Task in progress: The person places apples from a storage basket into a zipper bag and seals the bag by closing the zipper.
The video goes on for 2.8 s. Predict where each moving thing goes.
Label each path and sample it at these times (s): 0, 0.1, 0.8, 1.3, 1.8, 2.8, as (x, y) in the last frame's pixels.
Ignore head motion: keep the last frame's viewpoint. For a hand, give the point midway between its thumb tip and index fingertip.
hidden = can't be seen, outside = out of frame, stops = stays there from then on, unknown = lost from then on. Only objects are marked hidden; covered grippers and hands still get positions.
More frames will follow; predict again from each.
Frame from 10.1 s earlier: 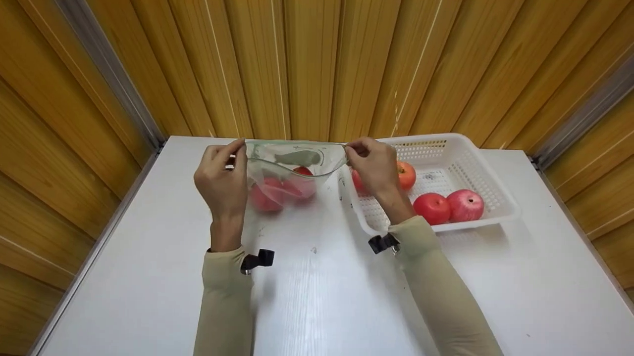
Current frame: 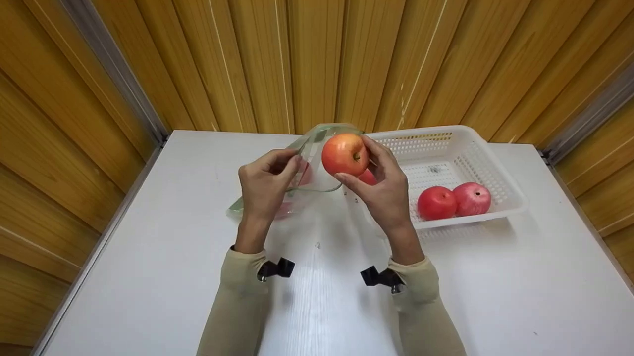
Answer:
orange-red apple: (345, 156) (343, 155) (330, 160) (323, 159) (300, 205) (300, 205)
left hand: (304, 158) (304, 158) (303, 157) (302, 155) (293, 153) (292, 152)
right hand: (355, 160) (352, 159) (337, 162) (329, 160) (327, 162) (366, 157)

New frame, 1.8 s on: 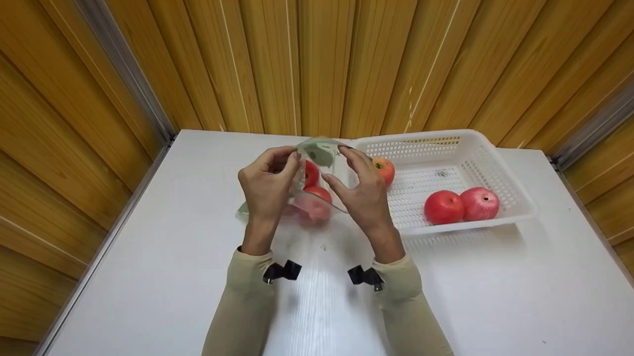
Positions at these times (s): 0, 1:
right hand: (335, 165) (375, 160)

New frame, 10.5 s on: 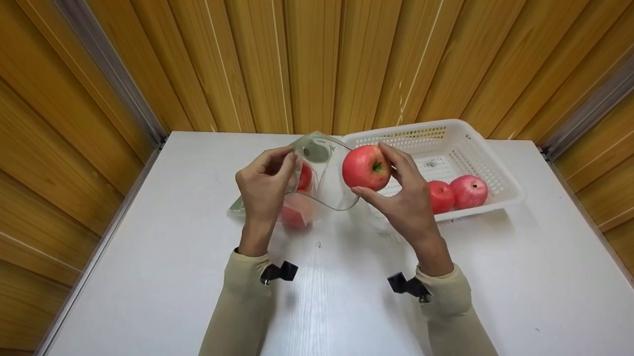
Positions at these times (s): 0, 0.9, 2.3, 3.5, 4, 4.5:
clear zipper bag with green rim: (315, 181) (312, 181) (316, 191) (312, 191) (310, 189) (300, 183)
orange-red apple: (296, 211) (296, 211) (296, 211) (296, 211) (281, 214) (273, 203)
red apple with yellow top: (367, 169) (349, 175) (318, 209) (318, 209) (318, 208) (306, 199)
left hand: (298, 155) (299, 155) (297, 156) (294, 206) (287, 190) (267, 162)
right hand: (372, 171) (352, 178) (363, 179) (372, 176) (374, 176) (372, 169)

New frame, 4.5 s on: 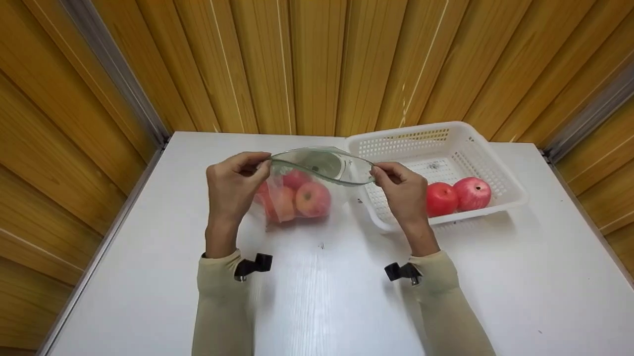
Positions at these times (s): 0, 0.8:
clear zipper bag with green rim: (305, 184) (314, 170)
red apple with yellow top: (312, 200) (314, 182)
left hand: (273, 162) (284, 170)
right hand: (377, 171) (372, 139)

